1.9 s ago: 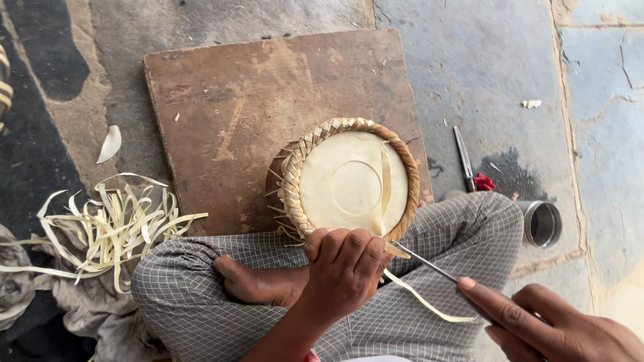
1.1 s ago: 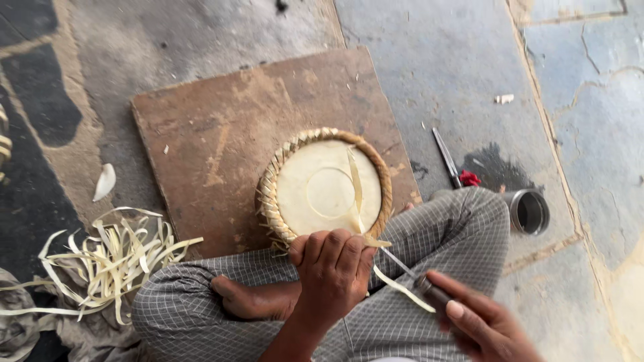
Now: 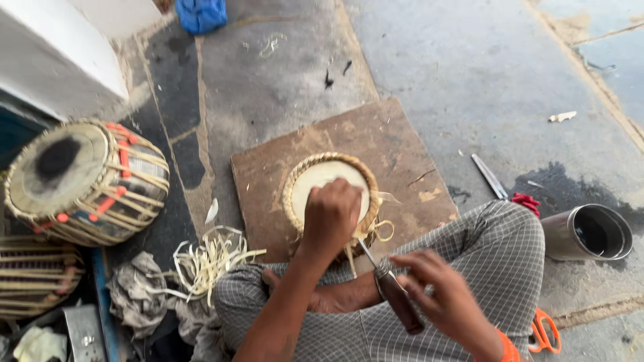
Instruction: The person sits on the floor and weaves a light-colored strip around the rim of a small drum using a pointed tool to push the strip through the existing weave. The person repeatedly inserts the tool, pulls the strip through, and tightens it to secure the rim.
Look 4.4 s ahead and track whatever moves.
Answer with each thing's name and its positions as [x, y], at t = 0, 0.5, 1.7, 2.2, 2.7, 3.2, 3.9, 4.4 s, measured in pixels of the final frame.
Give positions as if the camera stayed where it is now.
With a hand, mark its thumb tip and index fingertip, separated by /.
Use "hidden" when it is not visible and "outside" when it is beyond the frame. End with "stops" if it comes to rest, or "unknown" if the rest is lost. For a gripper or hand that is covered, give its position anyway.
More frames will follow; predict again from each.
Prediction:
small drum with braided rim: [330, 197] [336, 194] [328, 196] [327, 195] [321, 196] [319, 192] [319, 189] [306, 191]
awl with dark wooden handle: [389, 285] [393, 280] [384, 273] [382, 275] [462, 349] [404, 330] stops
pale hide weaving strip: [362, 223] [378, 232] [341, 213] [346, 214] [338, 217] [338, 219] [346, 240] [318, 241]
left hand: [360, 196]/[358, 194] [366, 225]/[369, 213] [342, 222]/[334, 226] [352, 223]/[344, 224] [340, 232]/[332, 227] [341, 231]/[330, 222] [330, 227]/[327, 223] [313, 221]/[305, 223]
right hand: [400, 281]/[392, 260] [399, 245]/[388, 246] [381, 284]/[367, 265] [375, 280]/[358, 266] outside/[456, 352] [340, 240]/[345, 248] [367, 228]/[360, 244] [371, 248]/[371, 249]

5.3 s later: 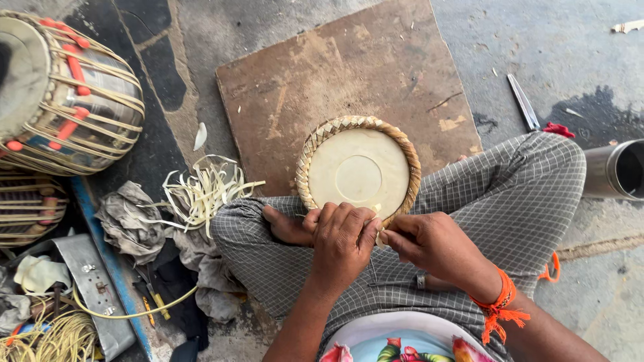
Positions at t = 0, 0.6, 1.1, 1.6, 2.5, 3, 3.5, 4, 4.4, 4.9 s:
small drum with braided rim: [358, 175] [361, 175] [363, 174] [351, 173] [361, 171] [353, 144] [329, 98] [320, 90] [311, 84] [309, 83]
awl with dark wooden handle: [429, 283] [429, 283] [429, 283] [429, 283] [429, 283] [429, 283] [445, 297] [400, 131] [382, 116] [387, 117]
pale hide weaving strip: [380, 233] [380, 240] [405, 246] [403, 244] [379, 241] [397, 211] [381, 69] stops
left hand: [379, 223]/[370, 218] [380, 222]/[372, 222] [385, 225]/[373, 224] [365, 242]/[367, 220] [369, 235]/[377, 215] [374, 208]/[372, 191] [336, 102]/[322, 80] [322, 75]/[312, 57] [340, 83]/[309, 61] [341, 81]/[309, 64]
right hand: [382, 236]/[392, 243] [386, 237]/[398, 242] [423, 249]/[440, 269] [428, 232]/[418, 229] [391, 247]/[404, 262] [430, 213]/[427, 236] [457, 314]/[444, 291] [408, 149]/[404, 121] [390, 132]/[385, 98] [402, 127]/[394, 104]

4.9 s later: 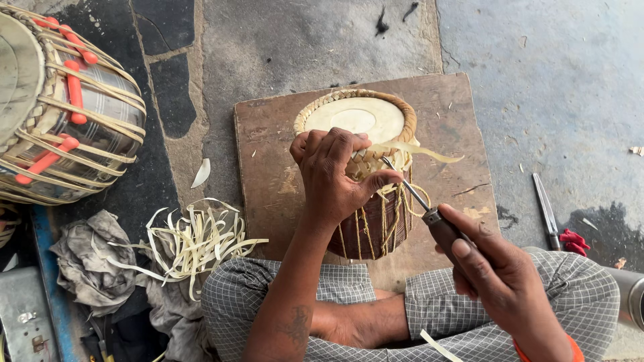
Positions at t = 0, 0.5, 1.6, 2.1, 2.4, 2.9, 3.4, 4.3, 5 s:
small drum with braided rim: [362, 171] [365, 167] [355, 170] [360, 182] [365, 187] stops
awl with dark wooden handle: [440, 224] [435, 222] [399, 207] [384, 218] [386, 223] [385, 223] [387, 224] [386, 217] [389, 217]
pale hide weaving strip: [423, 152] [423, 152] [371, 107] [428, 159] stops
left hand: [403, 181]/[365, 149] [398, 176]/[361, 152] [371, 160]/[355, 142] [355, 153]/[355, 147] [349, 152]/[341, 144] [349, 143]/[339, 144] [353, 138]/[345, 138] [351, 143]/[346, 139] [348, 147]/[348, 137]
right hand: [461, 245]/[449, 210] [460, 236]/[443, 210] [395, 224]/[393, 185] [373, 219]/[382, 181] stops

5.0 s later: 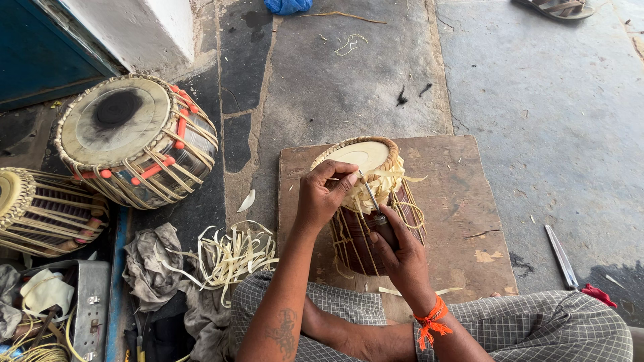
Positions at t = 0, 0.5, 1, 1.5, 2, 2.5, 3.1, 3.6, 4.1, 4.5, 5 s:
small drum with braided rim: [368, 204] [367, 202] [365, 203] [365, 204] [366, 205] [365, 205] [384, 211] [396, 218] [400, 231] [408, 250] [408, 251]
awl with dark wooden handle: [380, 222] [377, 222] [376, 223] [375, 223] [376, 224] [385, 226] [425, 243] [432, 314] outside outside outside
pale hide weaving strip: [437, 293] [437, 293] [437, 293] [437, 293] [437, 293] [437, 293] [437, 293] [437, 293] [433, 310] [457, 289] [463, 294]
left hand: [354, 175]/[354, 170] [357, 176]/[353, 173] [354, 178]/[351, 173] [359, 178]/[353, 174] [360, 176]/[355, 176] [362, 181]/[356, 171] [392, 195]/[390, 174] [397, 186]/[397, 183] [406, 261]/[402, 247] [425, 312]/[422, 298] [423, 309]/[420, 296]
right hand: [372, 238]/[382, 208] [375, 239]/[384, 211] [374, 240]/[383, 211] [372, 240]/[383, 211] [372, 241]/[381, 210] [387, 238]/[381, 210] [417, 266]/[417, 226] [432, 327]/[425, 289] [422, 344]/[418, 332] [429, 310]/[431, 313] [423, 306]/[431, 314]

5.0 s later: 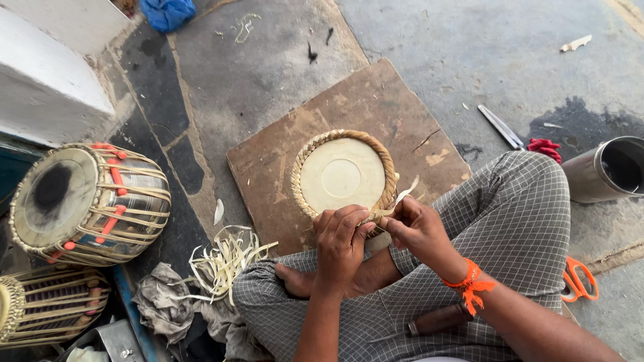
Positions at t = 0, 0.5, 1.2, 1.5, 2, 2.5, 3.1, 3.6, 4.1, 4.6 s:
awl with dark wooden handle: [424, 325] [424, 325] [420, 333] [418, 328] [359, 193] [285, 167] [263, 181] [404, 190] [443, 197] [422, 191]
pale hide weaving strip: [404, 195] [406, 206] [393, 236] [357, 236] [338, 226] [337, 216] [359, 228] [365, 196] [363, 190] [362, 189]
left hand: [373, 222]/[366, 211] [375, 225]/[370, 214] [368, 244]/[368, 218] [364, 223]/[362, 218] [358, 219]/[357, 213] [364, 218]/[360, 211] [378, 227]/[370, 214] [399, 213]/[387, 200] stops
right hand: [383, 220]/[393, 224] [387, 225]/[385, 232] [429, 336]/[427, 322] [442, 340]/[417, 313] [439, 150]/[449, 129] [370, 164]/[365, 142] [342, 184]/[346, 181] [457, 220]/[436, 203] [496, 239]/[456, 215] [474, 227]/[437, 206]

